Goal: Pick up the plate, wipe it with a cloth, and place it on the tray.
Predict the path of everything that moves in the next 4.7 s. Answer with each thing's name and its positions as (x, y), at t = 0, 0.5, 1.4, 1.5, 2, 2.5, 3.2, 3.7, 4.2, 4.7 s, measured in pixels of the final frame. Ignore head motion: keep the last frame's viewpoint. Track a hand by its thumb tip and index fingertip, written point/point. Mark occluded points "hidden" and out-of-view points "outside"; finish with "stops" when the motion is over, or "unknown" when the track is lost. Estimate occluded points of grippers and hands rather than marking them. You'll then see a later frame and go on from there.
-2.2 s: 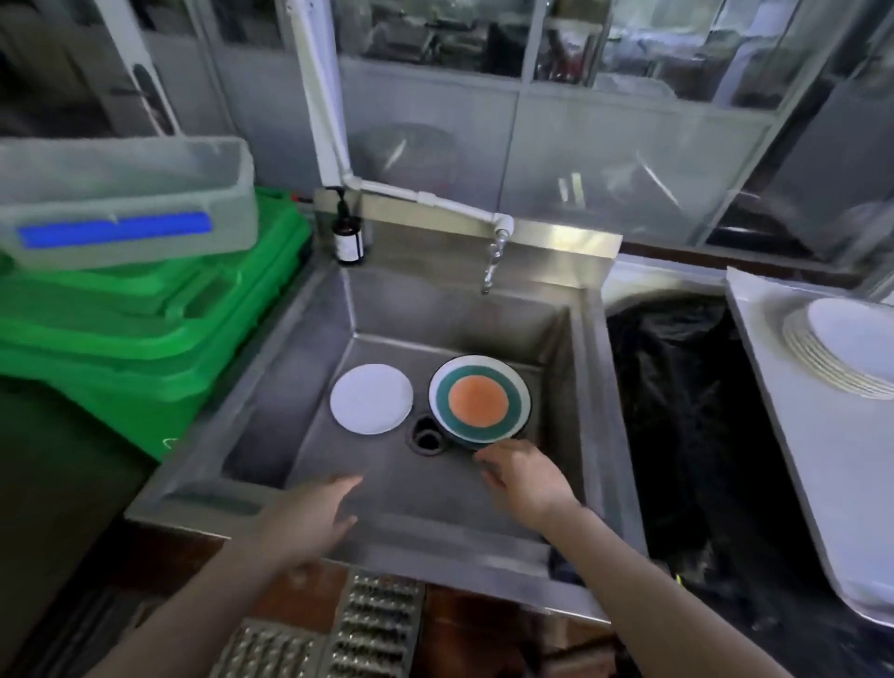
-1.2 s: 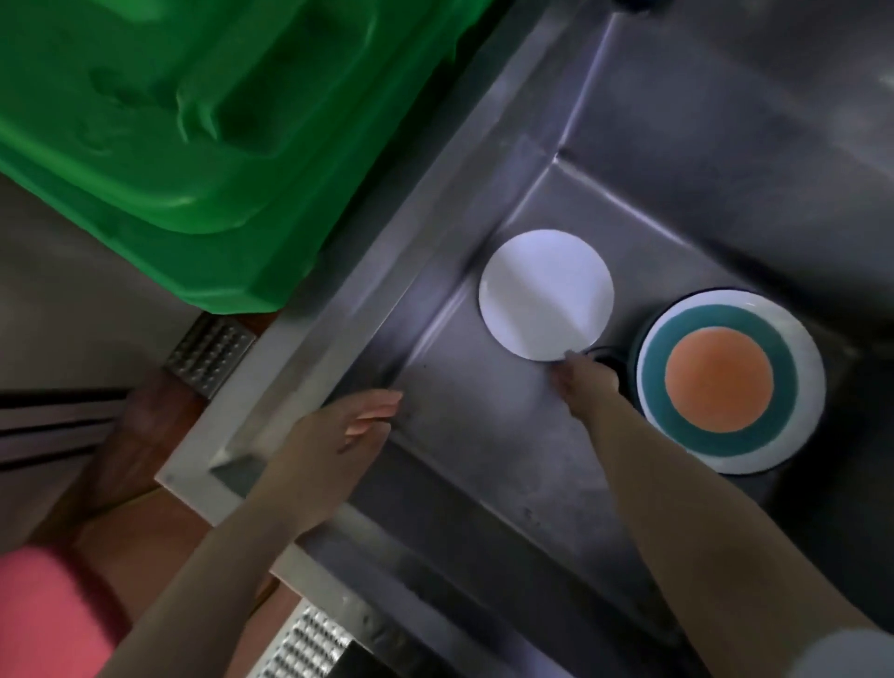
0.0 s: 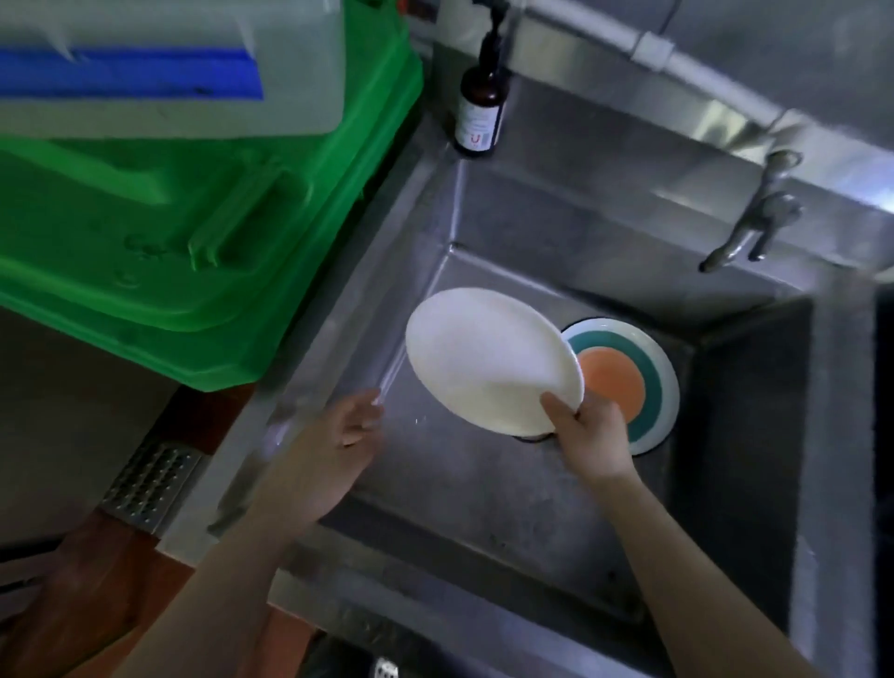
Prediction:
white plate: (493, 361) (527, 504) (714, 621) (740, 608) outside outside (800, 575) outside hidden outside
left hand: (374, 430)/(381, 397) (393, 460)/(412, 427) (558, 568)/(602, 525) (584, 583)/(624, 518) outside/(818, 667) outside outside/(801, 654) outside unknown
right hand: (545, 396)/(548, 411) (662, 581)/(655, 537) outside outside outside outside outside unknown

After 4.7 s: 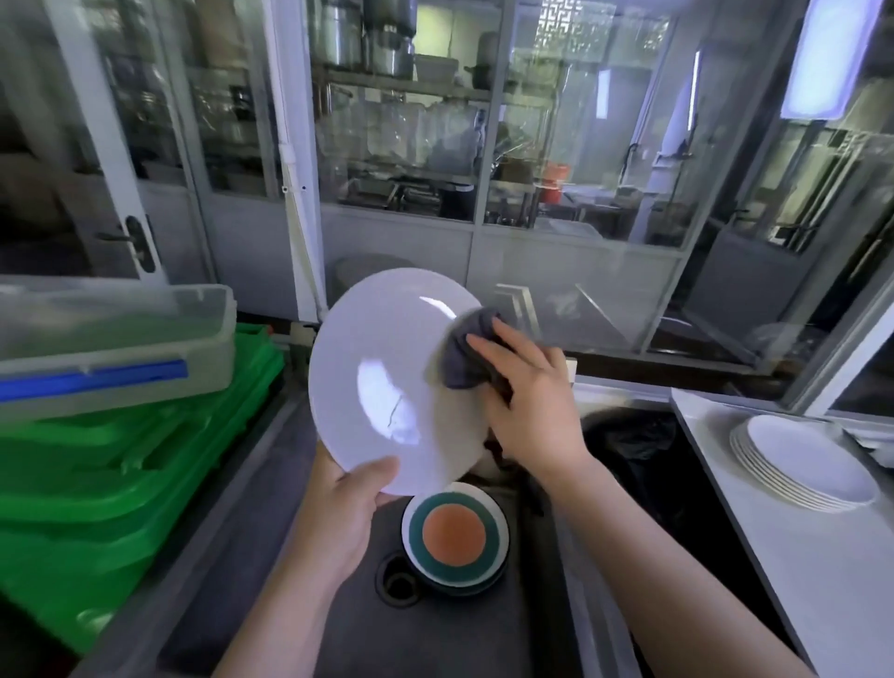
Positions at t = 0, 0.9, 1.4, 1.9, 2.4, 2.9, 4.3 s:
white plate: (401, 382) (387, 406) (389, 409) (366, 393) (335, 390) (333, 381) (415, 400)
dark gray cloth: (472, 351) (413, 326) (403, 328) (310, 445) (389, 425) (421, 401) (476, 455)
left hand: (396, 464)/(398, 402) (391, 487)/(403, 432) (384, 482)/(394, 428) (377, 496)/(374, 438) (300, 433)/(325, 401) (304, 432)/(304, 392) (358, 459)/(346, 369)
right hand: (493, 381)/(469, 334) (426, 351)/(425, 303) (422, 351)/(417, 303) (359, 469)/(307, 443) (432, 446)/(383, 422) (455, 430)/(418, 393) (486, 379)/(461, 384)

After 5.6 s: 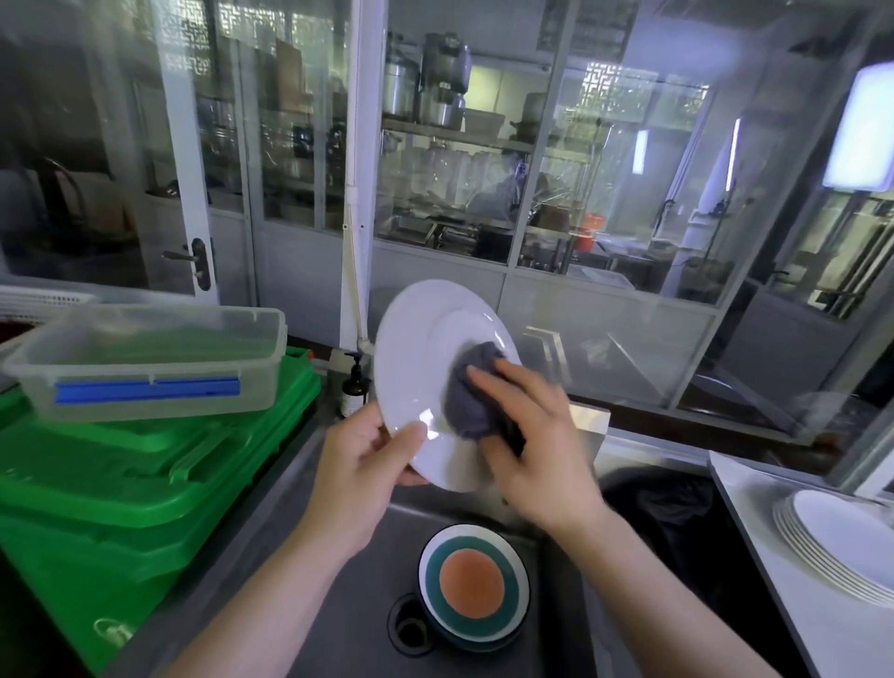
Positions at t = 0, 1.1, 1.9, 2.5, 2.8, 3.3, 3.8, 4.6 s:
white plate: (447, 384) (469, 447) (420, 386) (472, 418) (470, 409) (476, 337) (490, 371) (522, 393)
dark gray cloth: (478, 394) (440, 361) (534, 464) (592, 488) (610, 398) (471, 409) (528, 401) (544, 501)
left hand: (423, 431)/(435, 408) (454, 467)/(466, 459) (358, 423)/(372, 402) (350, 358)/(412, 377) (401, 364)/(422, 353) (441, 358)/(454, 347) (473, 405)/(478, 411) (452, 392)/(440, 367)
right hand: (492, 432)/(470, 368) (462, 400)/(418, 334) (543, 434)/(546, 395) (564, 384)/(533, 387) (609, 360)/(596, 356) (445, 437)/(474, 356) (507, 390)/(529, 344) (581, 432)/(572, 406)

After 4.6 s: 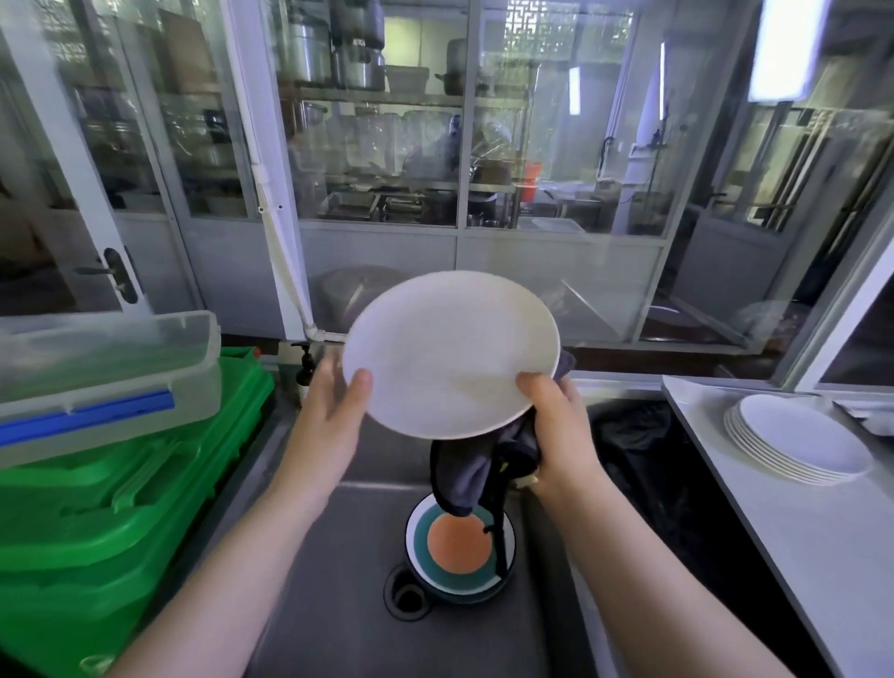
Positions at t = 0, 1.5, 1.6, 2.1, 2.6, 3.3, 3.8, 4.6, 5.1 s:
white plate: (451, 354) (428, 385) (431, 391) (455, 406) (499, 469) (485, 559) (575, 600) (873, 526) (860, 447)
dark gray cloth: (482, 459) (386, 412) (388, 415) (448, 458) (575, 527) outside outside stops
left hand: (375, 366)/(366, 342) (410, 463)/(427, 428) (414, 475)/(427, 433) (435, 446)/(448, 432) (484, 508)/(488, 485) (460, 599)/(463, 574) (536, 627)/(541, 610) (708, 501)/(717, 491) (729, 490)/(742, 473)
right hand: (514, 383)/(506, 358) (414, 447)/(377, 406) (414, 445)/(378, 411) (486, 491)/(445, 458) (620, 561)/(592, 518) outside/(617, 661) (639, 652)/(627, 626) outside (889, 478)/(884, 468)

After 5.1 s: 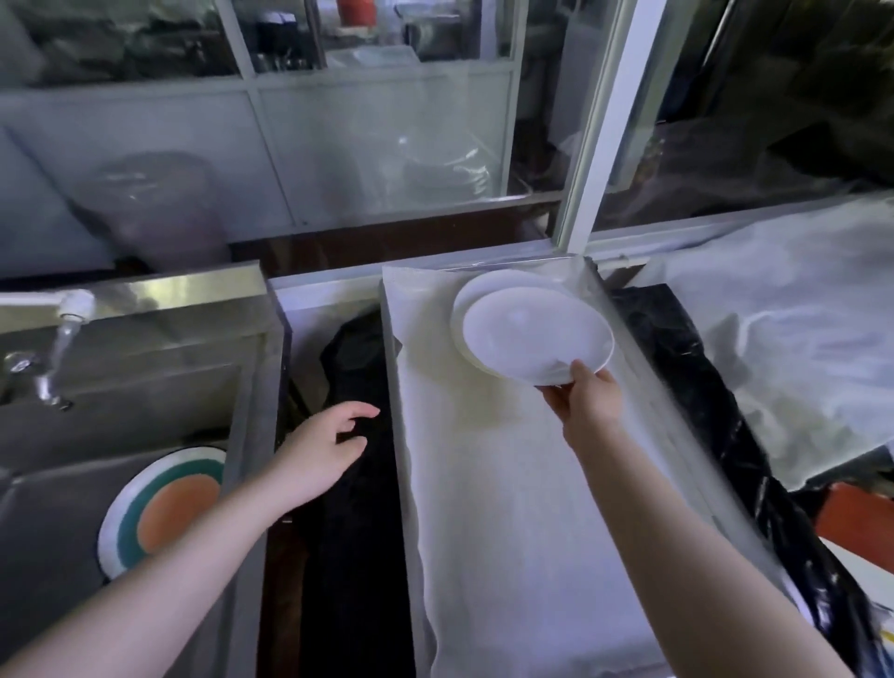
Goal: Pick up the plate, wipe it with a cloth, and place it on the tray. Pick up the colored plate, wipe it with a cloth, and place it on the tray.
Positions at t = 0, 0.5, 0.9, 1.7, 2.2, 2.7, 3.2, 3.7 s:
white plate: (538, 335) (523, 311) (524, 316) (514, 304) stops
teal, orange and white plate: (175, 513) (175, 513) (175, 513) (175, 513) (175, 513) (175, 513) (184, 514) (193, 519)
left hand: (361, 435)/(381, 408) (363, 450)/(379, 402) (365, 450)/(378, 402) (304, 509)/(327, 470) outside outside (41, 580)/(52, 569) (117, 542)/(106, 550)
right hand: (571, 365)/(573, 351) (552, 336)/(556, 327) (561, 343)/(568, 353) (408, 458)/(403, 441) outside (95, 617)/(97, 633) (222, 510)/(240, 503) (253, 493)/(253, 492)

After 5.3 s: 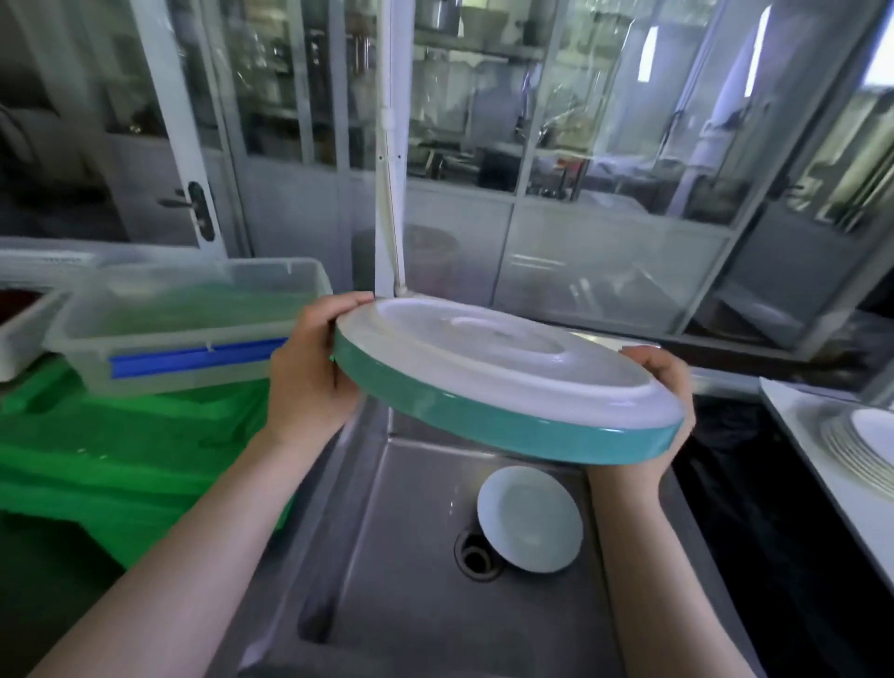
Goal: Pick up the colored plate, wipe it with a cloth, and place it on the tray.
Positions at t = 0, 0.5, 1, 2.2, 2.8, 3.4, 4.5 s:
dark gray cloth: outside outside outside outside outside outside (613, 366)
teal, orange and white plate: (506, 377) (564, 373) (620, 369) (538, 416) (565, 509) (575, 538) (610, 446)

